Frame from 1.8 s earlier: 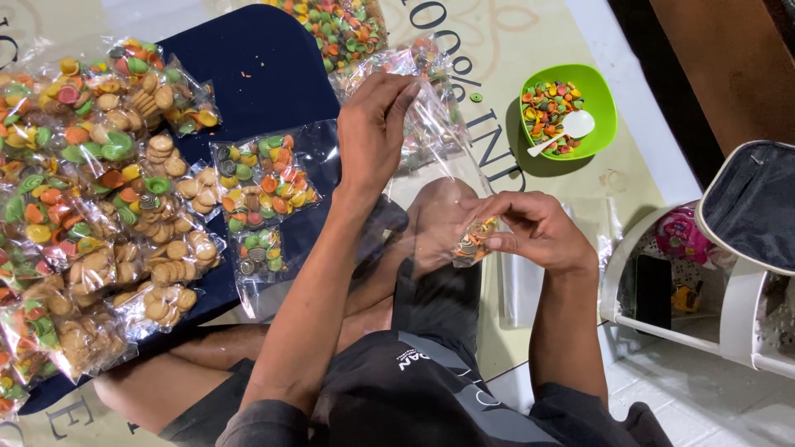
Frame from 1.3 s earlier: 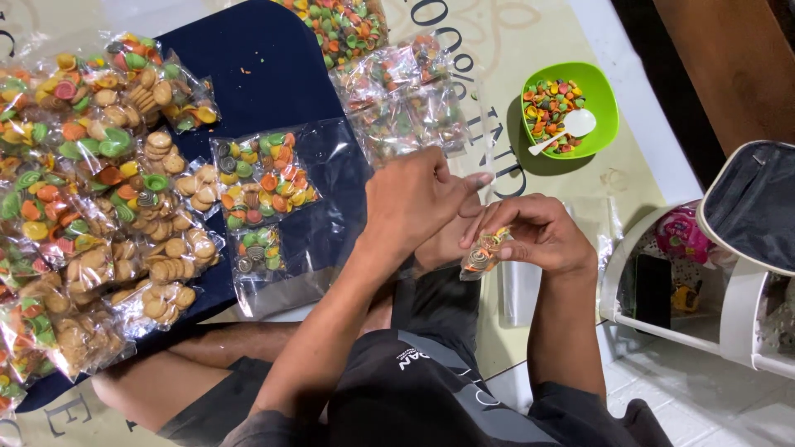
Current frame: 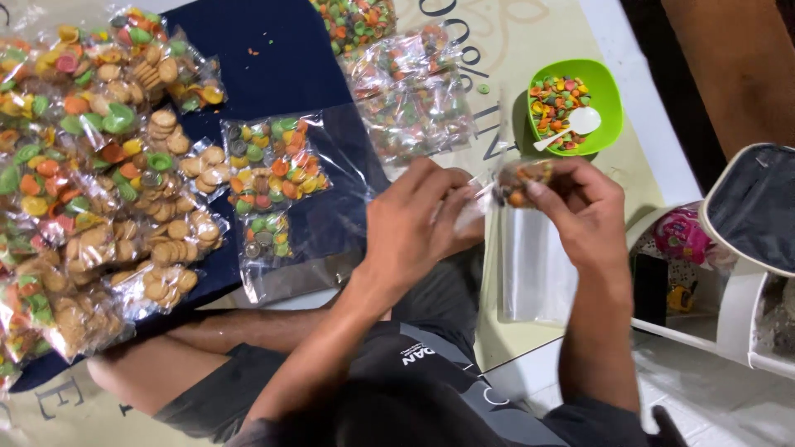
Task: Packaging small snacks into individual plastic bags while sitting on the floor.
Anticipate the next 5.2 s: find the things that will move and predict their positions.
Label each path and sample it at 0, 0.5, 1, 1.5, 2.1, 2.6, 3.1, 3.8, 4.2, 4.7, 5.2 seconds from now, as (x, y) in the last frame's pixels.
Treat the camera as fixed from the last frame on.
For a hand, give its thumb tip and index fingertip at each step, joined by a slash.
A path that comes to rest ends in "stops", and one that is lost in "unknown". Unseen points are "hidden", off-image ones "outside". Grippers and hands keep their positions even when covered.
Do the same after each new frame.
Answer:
small packet of colorful snacks: (522, 183) (463, 186) (407, 188) (377, 202) (342, 222) (352, 192) (342, 192) (295, 207) (298, 210) (278, 221) (284, 223)
large clear plastic bag holding snack packets: (342, 199) (318, 209) (323, 208) (320, 212) (329, 215) (346, 217) (350, 192) (352, 178) (323, 167) (304, 177) (313, 182)
left hand: (474, 189)/(467, 190) (482, 212)/(465, 190) (474, 215)/(474, 190) (485, 201)/(488, 176) (507, 230)/(517, 199) (326, 159)/(333, 130) (321, 100)/(328, 78) (327, 95)/(332, 68) (393, 181)/(375, 136) (365, 160)/(363, 160) (346, 160)/(351, 159)
right hand: (522, 187)/(532, 169) (464, 223)/(454, 190) (433, 206)/(412, 170) (405, 189)/(388, 149) (383, 254)/(344, 207) (385, 210)/(354, 176) (387, 204)/(353, 180) (339, 235)/(298, 202) (334, 232)/(307, 210) (331, 232)/(299, 218) (353, 221)/(321, 214)

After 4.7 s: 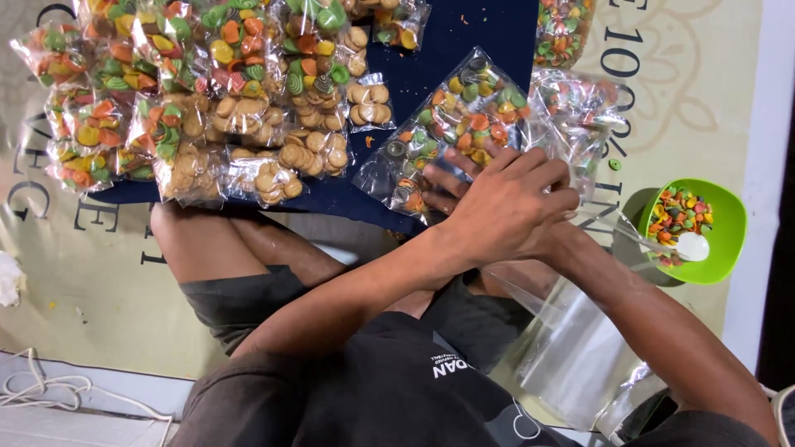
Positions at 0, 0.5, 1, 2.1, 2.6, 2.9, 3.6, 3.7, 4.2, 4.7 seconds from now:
small packet of colorful snacks: (411, 197) (405, 199) (403, 207) (381, 204) (370, 204) hidden hidden hidden hidden (389, 215)
large clear plastic bag holding snack packets: (478, 180) (481, 187) (478, 194) (477, 193) (469, 200) (477, 203) (483, 194) (481, 193) (475, 177) (470, 179)
left hand: (577, 209)/(566, 205) (577, 204)/(570, 202) (568, 215)/(565, 210) (446, 267)/(453, 284) (449, 292)/(444, 291) (439, 182)/(461, 138) (459, 187)/(452, 115) (463, 184)/(452, 112) (476, 183)/(470, 112) (432, 120)/(430, 67)
right hand: (452, 235)/(430, 205) (465, 233)/(442, 210) (440, 224)/(406, 202) (423, 225)/(387, 203) (412, 236)/(375, 206) (411, 234)/(397, 215) (466, 237)/(458, 175) (467, 234)/(460, 169) (499, 215)/(485, 169) (674, 232)/(675, 218)

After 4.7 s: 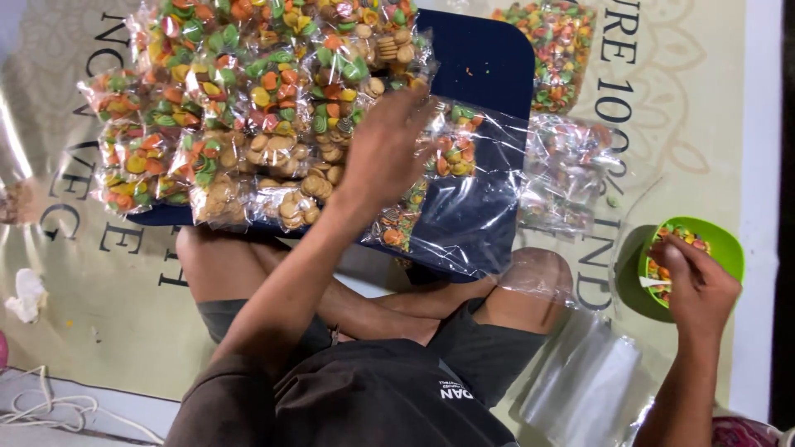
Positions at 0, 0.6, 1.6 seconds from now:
clear packet of green and orange snacks: (340, 60) (342, 61) (475, 138)
left hand: (438, 144)/(437, 99) (357, 81)/(357, 36) (438, 144)/(447, 113)
right hand: (668, 253)/(669, 240) (671, 269)/(670, 257) (521, 212)/(565, 159)

